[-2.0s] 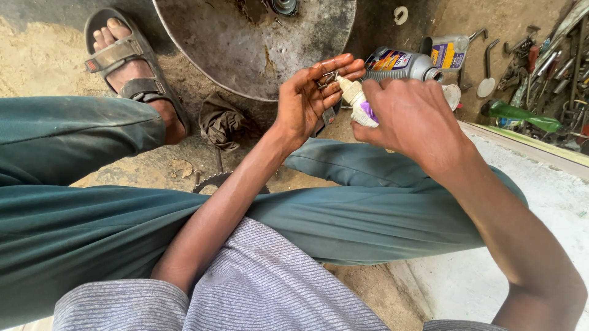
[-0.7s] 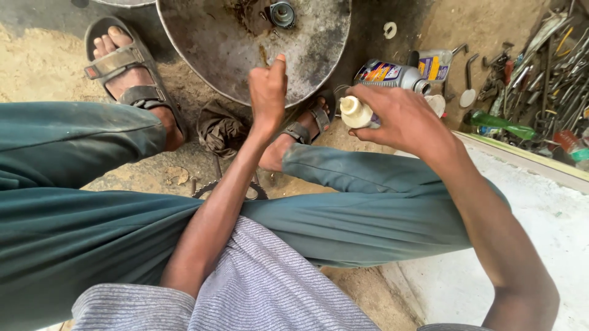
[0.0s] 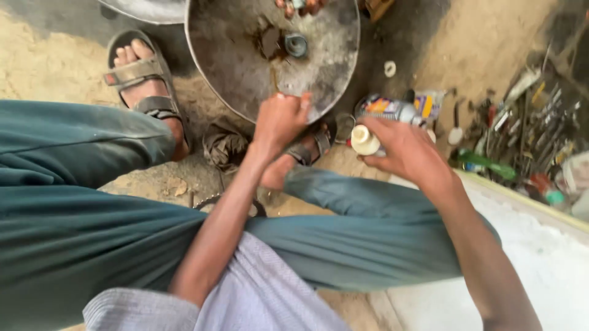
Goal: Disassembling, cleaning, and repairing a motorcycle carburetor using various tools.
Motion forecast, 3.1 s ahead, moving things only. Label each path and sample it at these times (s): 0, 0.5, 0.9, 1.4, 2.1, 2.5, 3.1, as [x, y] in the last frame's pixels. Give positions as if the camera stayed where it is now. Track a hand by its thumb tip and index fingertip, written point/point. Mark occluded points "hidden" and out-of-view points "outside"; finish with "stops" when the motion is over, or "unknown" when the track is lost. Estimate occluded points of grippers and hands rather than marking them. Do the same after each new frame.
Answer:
small white squeeze bottle with purple label: [365, 141] [412, 74] [399, 28] [378, 54] [363, 48] stops
left hand: [309, 93]/[302, 113] [287, 64]/[276, 89] [269, 66]/[278, 70] [280, 62]/[288, 61] outside outside [196, 27]/[213, 45]
right hand: [368, 156]/[366, 114] [399, 92]/[412, 54] [387, 36]/[407, 21] [366, 62]/[386, 52] [237, 54]/[239, 51] [217, 57]/[214, 56] [229, 48]/[208, 43]

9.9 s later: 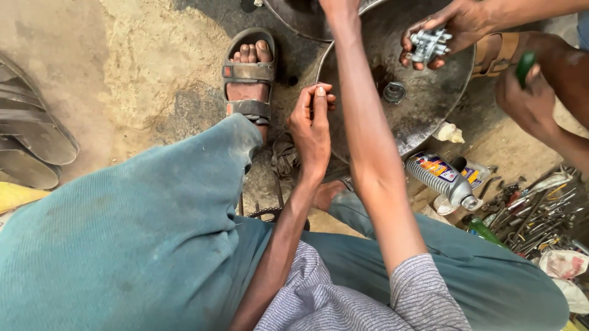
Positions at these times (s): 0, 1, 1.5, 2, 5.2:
right hand: outside [421, 7]/[412, 15] [426, 9]/[419, 18] [416, 17]/[410, 24] unknown

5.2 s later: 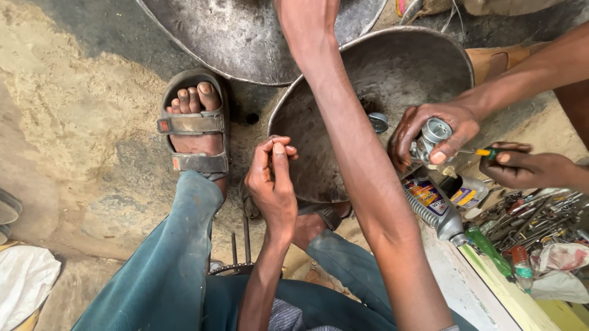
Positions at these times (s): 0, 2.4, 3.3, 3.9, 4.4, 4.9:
grey carburetor body with open square chamber: hidden hidden hidden outside [285, 143] [351, 239]

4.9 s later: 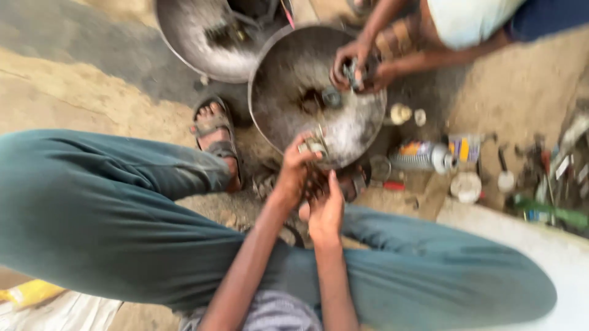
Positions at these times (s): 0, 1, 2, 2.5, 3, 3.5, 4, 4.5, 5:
grey carburetor body with open square chamber: [313, 147] [303, 151] [302, 145] [310, 144] [306, 135] [306, 146] [307, 144] [308, 148] [308, 151]
thin brass jet tube: hidden hidden hidden hidden hidden hidden [358, 111] [347, 161] [327, 166]
left hand: [317, 154]/[319, 138] [292, 127]/[321, 127] [282, 123]/[299, 136] [291, 124]/[308, 141] [288, 116]/[310, 130] [291, 127]/[314, 136] [284, 121]/[309, 131] [289, 122]/[314, 133] [293, 125]/[315, 136]
right hand: [334, 175]/[323, 170] [333, 179]/[330, 170] [346, 171]/[342, 166] outside outside outside [355, 122]/[374, 91] [346, 166]/[355, 156] [327, 172]/[334, 163]

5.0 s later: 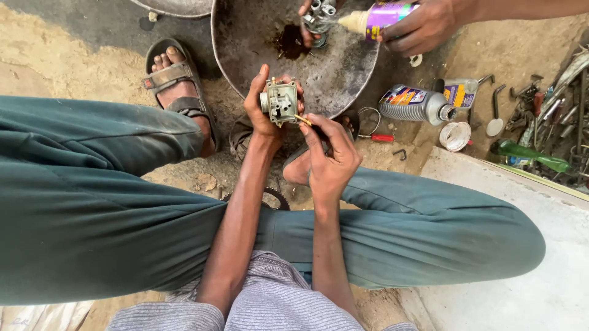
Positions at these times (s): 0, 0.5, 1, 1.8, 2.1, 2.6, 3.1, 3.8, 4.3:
grey carburetor body with open square chamber: [281, 101] [281, 103] [286, 104] [289, 107] [291, 107] [277, 103] [259, 100] [254, 97] [250, 98]
thin brass jet tube: [304, 120] [310, 120] [301, 121] [304, 123] [305, 122] [343, 120] hidden hidden hidden
left hand: [260, 69]/[288, 82] [260, 69]/[289, 84] [264, 72]/[294, 85] [269, 76]/[301, 89] [273, 78]/[303, 94] [259, 78]/[289, 87] [220, 76]/[257, 76] [218, 72]/[256, 74] [216, 72]/[258, 77]
right hand: [305, 128]/[312, 117] [310, 127]/[319, 121] [300, 128]/[310, 121] [304, 126]/[311, 121] [301, 126]/[310, 122] [353, 127]/[350, 123] [257, 150]/[256, 138] [252, 139]/[257, 125] [248, 136]/[254, 127]

